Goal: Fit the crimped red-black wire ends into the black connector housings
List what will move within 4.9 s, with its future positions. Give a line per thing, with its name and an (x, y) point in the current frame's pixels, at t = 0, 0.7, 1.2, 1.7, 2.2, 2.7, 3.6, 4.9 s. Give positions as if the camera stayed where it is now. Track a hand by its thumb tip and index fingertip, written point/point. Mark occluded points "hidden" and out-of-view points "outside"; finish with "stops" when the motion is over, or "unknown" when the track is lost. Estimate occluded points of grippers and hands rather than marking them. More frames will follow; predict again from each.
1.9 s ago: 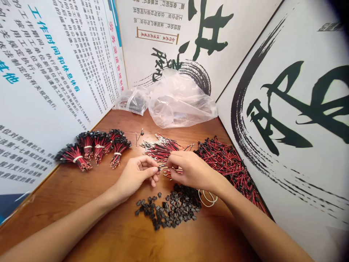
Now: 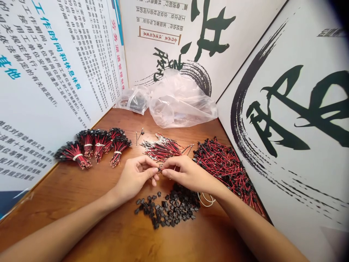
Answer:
left hand: (161, 169)/(157, 169) (159, 174)/(158, 177) (158, 178)/(160, 182) (159, 191)/(162, 196) (160, 167)/(160, 167) (160, 165)/(159, 164) (162, 170)/(158, 167) (163, 177)/(163, 178)
right hand: (164, 172)/(164, 177) (215, 160)/(214, 166) (180, 165)/(179, 168) (180, 166)/(175, 168) (173, 164)/(171, 170) (170, 166)/(170, 173) (169, 168)/(169, 174) (168, 176)/(166, 184)

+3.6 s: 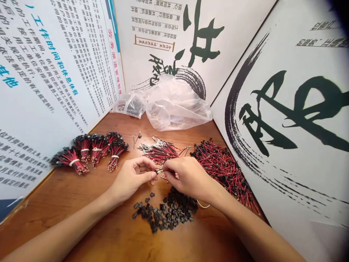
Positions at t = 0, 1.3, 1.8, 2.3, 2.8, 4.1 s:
black connector housing: (157, 172) (159, 178) (155, 173) (157, 176) (158, 178) (159, 180)
red crimped wire: (162, 171) hidden (163, 174) (165, 179) (167, 180) (167, 186)
left hand: (159, 173)/(156, 171) (161, 180)/(161, 181) (157, 175)/(157, 173) (159, 178)/(159, 176) (160, 180)/(159, 177) (163, 183)/(159, 184)
right hand: (167, 171)/(166, 177) (165, 179)/(163, 187) (174, 178)/(175, 180) (174, 180)/(175, 181) (171, 172)/(171, 175) (158, 183)/(165, 174)

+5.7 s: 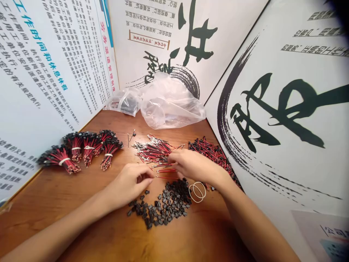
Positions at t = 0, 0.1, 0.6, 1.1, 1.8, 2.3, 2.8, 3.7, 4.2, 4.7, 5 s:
black connector housing: hidden hidden hidden hidden (147, 173) (147, 175) (149, 175) (148, 174) (143, 161) stops
red crimped wire: hidden hidden hidden (156, 165) (153, 171) (153, 172) (154, 173) (152, 173) (149, 168) stops
left hand: (151, 178)/(153, 183) (150, 184)/(152, 189) (144, 190)/(148, 194) (151, 172)/(157, 170) (154, 177)/(147, 174) (154, 179)/(147, 176) (155, 179)/(149, 177) (153, 177)/(147, 176) (146, 160)/(136, 162) (148, 162)/(141, 161) (146, 160)/(143, 158)
right hand: (178, 165)/(177, 168) (168, 173)/(169, 175) (161, 168)/(160, 170) (159, 163)/(153, 166) (156, 173)/(153, 170) (156, 173)/(154, 171) (158, 172)/(154, 172) (156, 170)/(158, 170) (170, 169)/(169, 172) (171, 169)/(170, 172) (173, 164)/(169, 167)

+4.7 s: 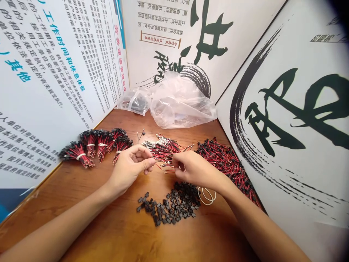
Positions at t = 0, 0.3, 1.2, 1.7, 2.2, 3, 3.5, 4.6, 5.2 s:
black connector housing: (153, 159) (152, 157) (153, 158) (154, 159) (154, 159) (156, 162) (156, 162) (158, 164) (159, 171)
red crimped wire: (159, 167) (159, 166) (159, 166) (159, 167) (158, 166) (159, 168) (160, 168) (170, 154) (168, 161)
black crimped wire: hidden hidden hidden hidden (185, 149) (168, 159) stops
left hand: (157, 159)/(151, 158) (156, 157)/(153, 156) (154, 159)/(153, 156) (156, 160)/(154, 157) (156, 159)/(155, 156) (159, 162)/(158, 159) (159, 163)/(158, 161) (160, 165)/(156, 163) (165, 170)/(159, 170)
right hand: (179, 168)/(178, 170) (181, 163)/(177, 165) (176, 165)/(171, 168) (180, 163)/(180, 166) (190, 148)/(184, 151) (178, 156)/(176, 162) (177, 157)/(176, 162) (164, 163)/(166, 161) (159, 170)/(164, 170)

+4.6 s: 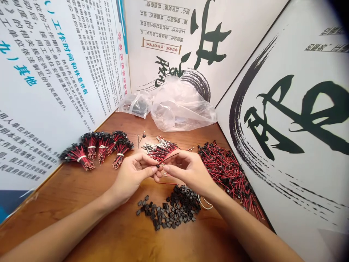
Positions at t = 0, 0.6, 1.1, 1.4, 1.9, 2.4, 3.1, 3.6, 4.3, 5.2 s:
black connector housing: hidden hidden hidden hidden hidden hidden (162, 177) (162, 176) (161, 173) (157, 166)
left hand: (161, 167)/(156, 165) (166, 173)/(159, 172) (163, 173)/(162, 174) (157, 177)/(160, 182) (143, 193)/(152, 202) (157, 178)/(161, 180) (161, 177)/(164, 176) (161, 177)/(168, 173) (161, 174)/(165, 172) (156, 167)/(159, 166)
right hand: (165, 166)/(167, 164) (160, 173)/(164, 173) (208, 162)/(207, 165) (177, 168)/(175, 170) (177, 171)/(178, 174) (175, 175)/(167, 178) (172, 177)/(171, 181) (173, 175)/(172, 179) (168, 173)/(169, 177) (179, 198)/(172, 196)

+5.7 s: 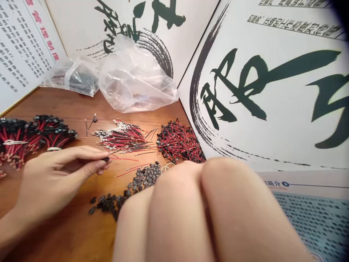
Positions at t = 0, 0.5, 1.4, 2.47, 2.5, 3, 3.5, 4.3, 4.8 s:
black connector housing: (106, 159) (106, 161) (104, 163) (107, 166) (107, 166) (107, 168) (107, 164) hidden hidden
red crimped wire: (122, 159) (123, 160) (119, 163) (115, 166) (115, 166) hidden hidden hidden hidden
black crimped wire: hidden hidden (126, 154) (114, 163) (114, 163) (113, 166) hidden hidden hidden
left hand: (103, 158)/(103, 158) (106, 159)/(107, 158) (104, 164)/(107, 162) (108, 167)/(108, 165) (109, 167)/(108, 166) (108, 167)/(106, 171) (109, 166)/(108, 165) (102, 211)/(109, 205) (104, 190)/(107, 195)
right hand: outside/(137, 245) (152, 167)/(146, 171) (139, 152)/(136, 155) (118, 163)/(118, 170) (117, 164)/(118, 170) (115, 167)/(114, 174) (115, 162)/(111, 168) (135, 165)/(133, 168) (135, 164)/(132, 166)

